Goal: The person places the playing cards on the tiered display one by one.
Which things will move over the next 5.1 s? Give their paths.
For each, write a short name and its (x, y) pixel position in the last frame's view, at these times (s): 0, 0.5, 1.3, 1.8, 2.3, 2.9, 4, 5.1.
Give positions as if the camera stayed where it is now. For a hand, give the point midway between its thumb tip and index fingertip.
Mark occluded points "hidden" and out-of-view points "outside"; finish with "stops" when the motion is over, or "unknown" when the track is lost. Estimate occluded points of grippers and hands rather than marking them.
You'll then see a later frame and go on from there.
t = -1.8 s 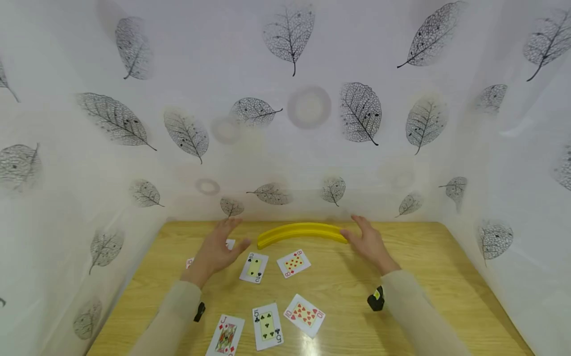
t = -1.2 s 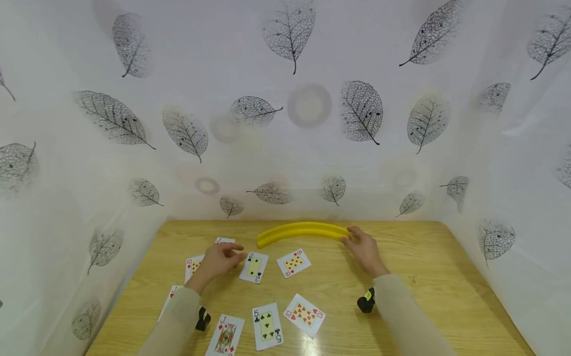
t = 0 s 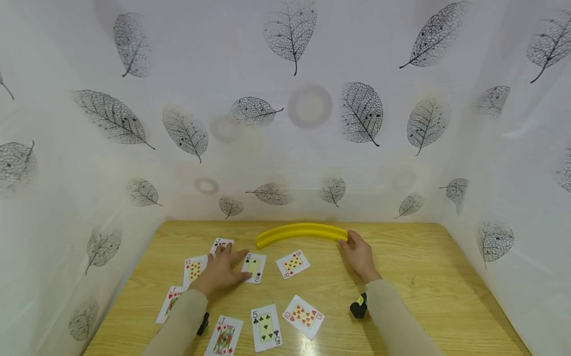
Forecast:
three of spades playing card: (253, 268) (253, 268) (252, 268) (252, 268) (251, 268) (252, 268) (251, 266) (267, 248)
left hand: (248, 262) (248, 263) (248, 263) (245, 261) (246, 263) (246, 264) (246, 260) (259, 242)

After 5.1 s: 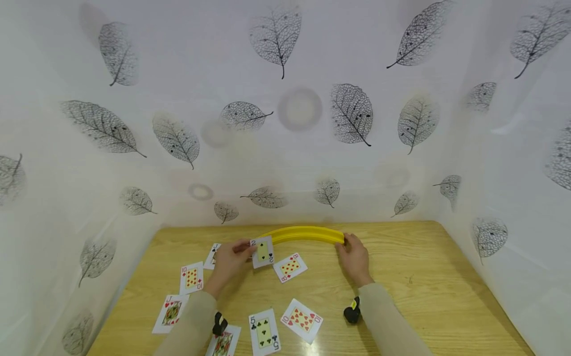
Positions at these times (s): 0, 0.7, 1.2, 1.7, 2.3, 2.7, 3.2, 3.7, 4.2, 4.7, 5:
three of spades playing card: (262, 252) (287, 238) (303, 229) (316, 223) (329, 223) (332, 223) stops
left hand: (255, 246) (279, 233) (294, 225) (309, 219) (320, 219) (324, 219) (327, 220) (326, 221) (326, 221) (320, 219) (308, 221)

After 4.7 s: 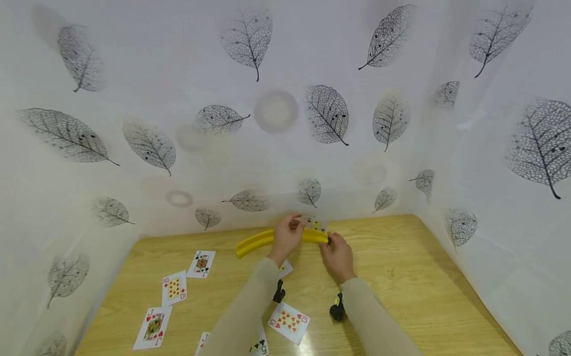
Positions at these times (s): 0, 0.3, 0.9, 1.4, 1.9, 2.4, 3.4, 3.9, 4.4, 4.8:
eight of diamonds playing card: (285, 269) (285, 269) (285, 269) (285, 269) (285, 269) (275, 274) (272, 275) (271, 275) (264, 280) (267, 275)
left hand: (303, 219) (291, 222) (284, 253) (280, 262) (280, 264) (281, 271) (280, 271) (279, 272) (276, 265) (277, 261)

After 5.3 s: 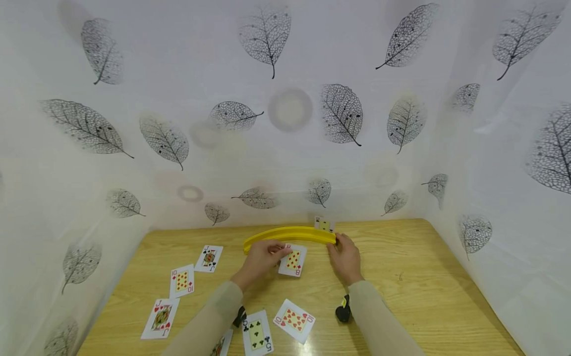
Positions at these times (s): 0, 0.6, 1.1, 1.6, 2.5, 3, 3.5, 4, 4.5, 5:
eight of diamonds playing card: (293, 260) (297, 250) (302, 243) (311, 236) (319, 232) stops
left hand: (289, 251) (292, 241) (300, 232) (306, 230) (314, 227) (317, 226) (319, 226) (318, 228) (316, 229) (312, 227)

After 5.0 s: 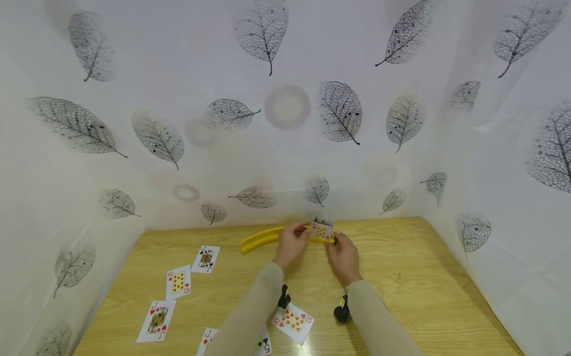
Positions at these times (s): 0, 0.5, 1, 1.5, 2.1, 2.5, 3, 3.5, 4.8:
jack of clubs playing card: (205, 259) (205, 259) (205, 259) (205, 259) (205, 259) (205, 259) (206, 260) (206, 259) (219, 241)
left hand: (310, 227) (287, 226) (252, 235) (218, 244) (203, 253) (203, 254) (203, 255) (201, 251) (209, 236)

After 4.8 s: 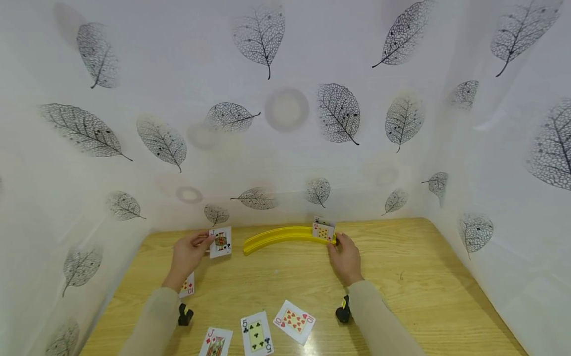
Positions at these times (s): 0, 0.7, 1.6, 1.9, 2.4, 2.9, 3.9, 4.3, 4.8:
jack of clubs playing card: (220, 241) (236, 233) (265, 224) (273, 221) (287, 218) (296, 217) (300, 219) stops
left hand: (212, 237) (229, 228) (258, 223) (265, 220) (279, 215) (288, 215) (293, 217) stops

